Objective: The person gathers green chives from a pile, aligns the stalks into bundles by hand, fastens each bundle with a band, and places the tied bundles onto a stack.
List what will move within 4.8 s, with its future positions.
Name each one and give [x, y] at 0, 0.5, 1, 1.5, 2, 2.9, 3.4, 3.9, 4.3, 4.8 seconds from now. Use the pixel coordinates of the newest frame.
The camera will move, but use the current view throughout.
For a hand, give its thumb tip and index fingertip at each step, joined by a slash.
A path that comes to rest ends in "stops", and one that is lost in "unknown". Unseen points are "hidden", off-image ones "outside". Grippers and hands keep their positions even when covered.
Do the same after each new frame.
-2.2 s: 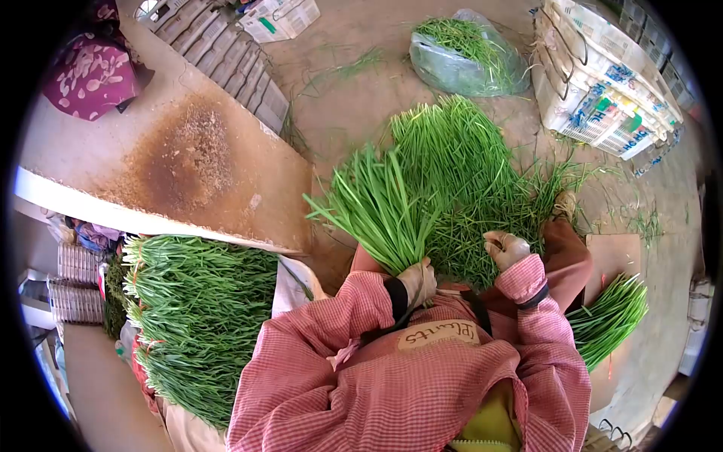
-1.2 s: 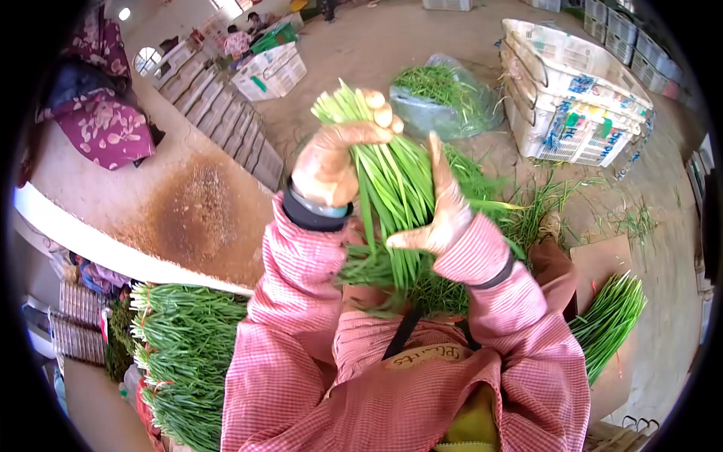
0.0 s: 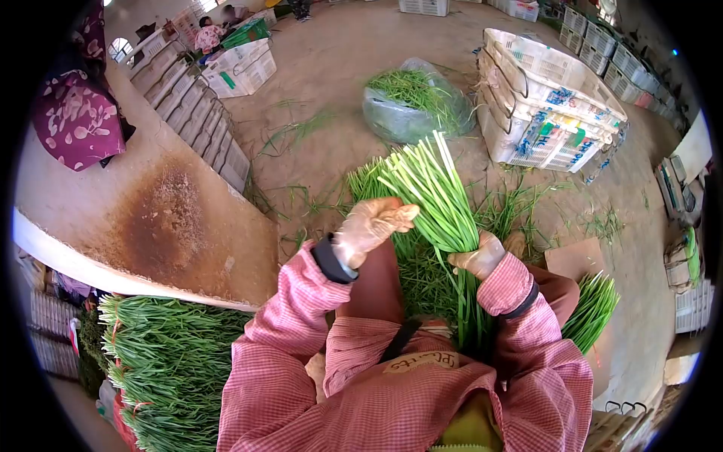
handful of green chives: [454, 226] [490, 214] [502, 239] [515, 275] [646, 284] [585, 333] [608, 348] [616, 337] hidden hidden
large bundle of green chives: [587, 314] [587, 314] [587, 314] [587, 314] [587, 314] [576, 341] [595, 332] [612, 326] [594, 321] [586, 326]
left hand: [405, 213]/[406, 206] [365, 119]/[362, 127] [522, 220]/[521, 206] [534, 262]/[537, 240] [675, 287]/[661, 237] [610, 306]/[586, 283] [602, 288]/[595, 282] [624, 295]/[611, 286] [607, 319]/[585, 282] [589, 323]/[591, 291]
right hand: [447, 260]/[446, 241] [491, 241]/[477, 231] [500, 245]/[486, 240] [579, 196]/[573, 172] [629, 314]/[640, 282] [597, 324]/[593, 326] [620, 347]/[609, 329] [623, 341]/[613, 320] [585, 319]/[583, 322] [585, 310]/[598, 317]

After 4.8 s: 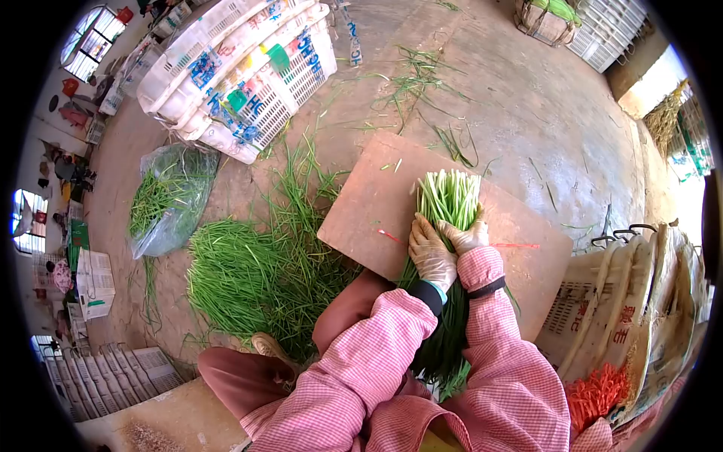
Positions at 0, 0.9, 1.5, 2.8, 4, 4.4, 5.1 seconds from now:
large bundle of green chives: [450, 254] [455, 275] [455, 275] [455, 275] [452, 283] [454, 281] [527, 296]
red tie band: [512, 245] [504, 246] [512, 231] [424, 234] [449, 269] [465, 261] [492, 251]
left hand: [454, 241]/[414, 214] [402, 228]/[400, 222] [406, 229]/[395, 221] [419, 234]/[417, 232] [468, 228]/[413, 209] [466, 219]/[411, 201] [455, 283]/[518, 285]
right hand: [438, 226]/[472, 204] [524, 244]/[528, 250] [523, 222]/[521, 223] [430, 240]/[434, 238] [452, 263]/[450, 250] [490, 256]/[476, 255] [460, 259]/[474, 273]

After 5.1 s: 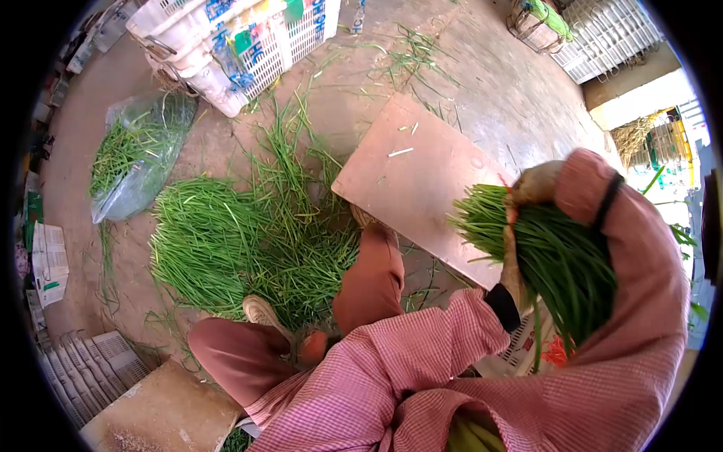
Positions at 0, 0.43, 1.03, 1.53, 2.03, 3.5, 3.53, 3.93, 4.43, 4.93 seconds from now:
large bundle of green chives: [548, 243] [506, 206] [460, 186] [461, 195] [458, 187] [130, 370] [129, 375] outside [278, 443] [276, 440]
red tie band: [512, 209] [462, 190] [433, 187] [436, 206] [436, 195] [74, 370] [77, 392] outside [276, 450] [271, 445]
left hand: [505, 226]/[546, 232] [482, 198]/[513, 199] [419, 222]/[417, 149] [412, 225]/[409, 181] [430, 209]/[424, 189] outside/[126, 422] outside/[126, 432] outside [227, 421]/[214, 407] [231, 417]/[217, 403]
right hand: [505, 208]/[512, 221] [452, 169]/[460, 184] [439, 206]/[429, 209] [436, 150]/[427, 167] [479, 226]/[476, 217] [284, 426]/outside [294, 418]/[270, 439] unknown

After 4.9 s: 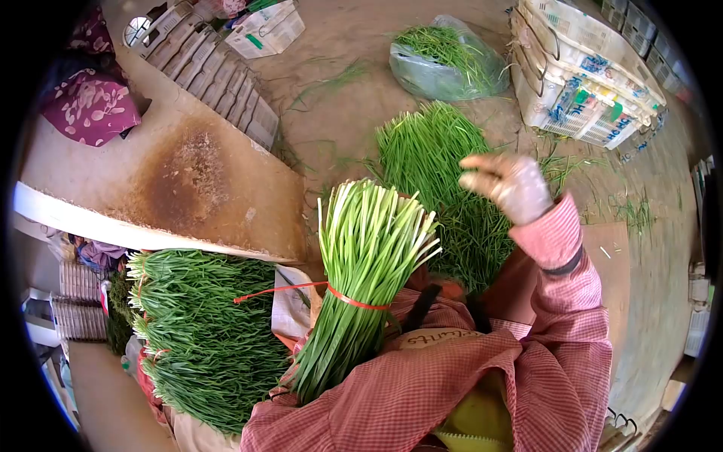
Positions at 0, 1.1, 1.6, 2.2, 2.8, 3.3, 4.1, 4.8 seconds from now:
large bundle of green chives: [352, 305] [370, 268] [381, 266] [379, 262] [359, 246] [370, 244] [354, 279] [361, 294]
red tie band: [352, 302] [382, 245] [387, 245] [392, 246] [395, 248] [397, 249] [396, 258] [394, 267]
left hand: [374, 249]/[367, 232] [367, 278]/[358, 230] [386, 277]/[369, 228] [383, 273]/[371, 232] [372, 235]/[350, 217] [393, 255]/[349, 225] [404, 284]/[368, 239] [290, 376]/[288, 365]
right hand: [466, 182]/[470, 177] [412, 227]/[433, 212] [395, 265]/[403, 267] [495, 252]/[492, 248] [347, 225]/[347, 234] [472, 236]/[465, 219] [471, 216]/[483, 203] [411, 265]/[380, 242]

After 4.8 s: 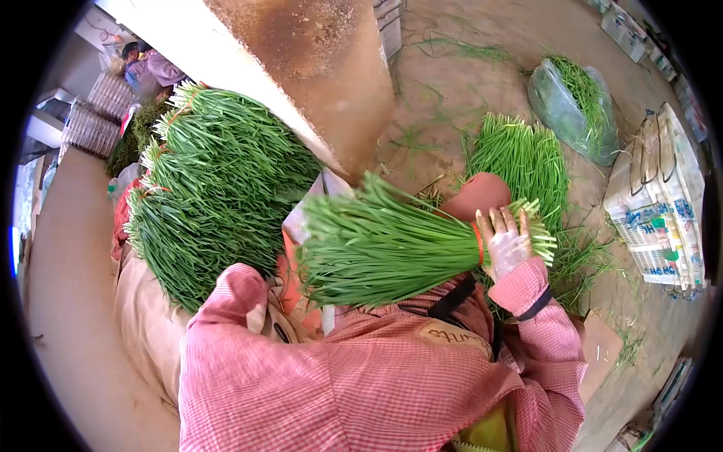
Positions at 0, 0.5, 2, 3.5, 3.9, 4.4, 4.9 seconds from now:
large bundle of green chives: [429, 246] [426, 255] [483, 239] [499, 254] [497, 255] [501, 255] [499, 264]
red tie band: [478, 242] [484, 253] [485, 237] [502, 260] [503, 265] [504, 266] [488, 254]
left hand: [285, 283]/[290, 271] [350, 228]/[353, 214] [485, 259]/[498, 217] [511, 254]/[518, 219] [512, 257]/[516, 212] [515, 257]/[516, 220] [506, 281]/[511, 210]
right hand: [492, 250]/[482, 211] [482, 274]/[492, 222] [517, 277]/[581, 242] [633, 233]/[634, 233] [565, 230]/[561, 230] [553, 240]/[554, 242] [668, 242]/[674, 241]

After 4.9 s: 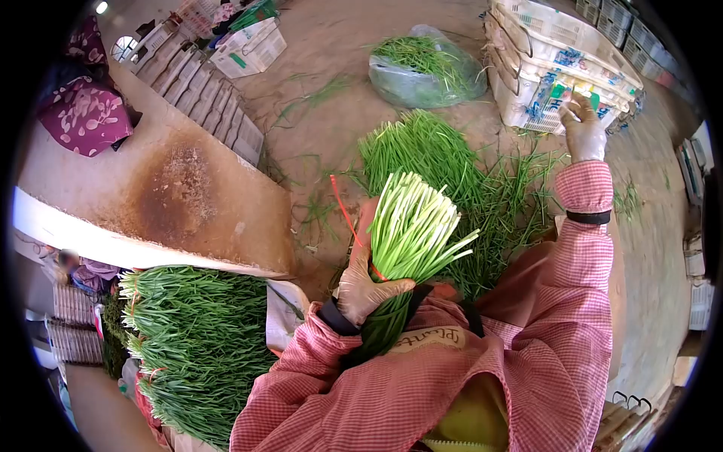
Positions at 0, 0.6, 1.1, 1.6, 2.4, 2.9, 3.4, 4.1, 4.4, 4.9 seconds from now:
large bundle of green chives: [398, 277] [406, 280] [408, 281] [371, 234] [368, 229] [396, 229] [431, 218] [454, 219] [443, 226] [213, 295]
red tie band: [382, 277] [392, 282] [395, 281] [383, 216] [367, 206] [394, 216] [432, 210] [451, 215] [441, 223] [229, 315]
left hand: [410, 287]/[380, 227] [424, 293]/[387, 230] [424, 292]/[395, 237] [389, 217]/[383, 184] [331, 220]/[359, 167] [414, 218]/[382, 179] [452, 217]/[415, 179] [475, 228]/[425, 185] [468, 237]/[425, 184] [238, 331]/[189, 260]
right hand: [553, 107]/[561, 99] [565, 123]/[579, 116] [501, 134]/[512, 124] [441, 215]/[437, 174] [331, 155]/[347, 108] [371, 164]/[388, 119] [419, 167]/[402, 114] [513, 58]/outside [505, 87]/[534, 42] [220, 332]/[212, 174]

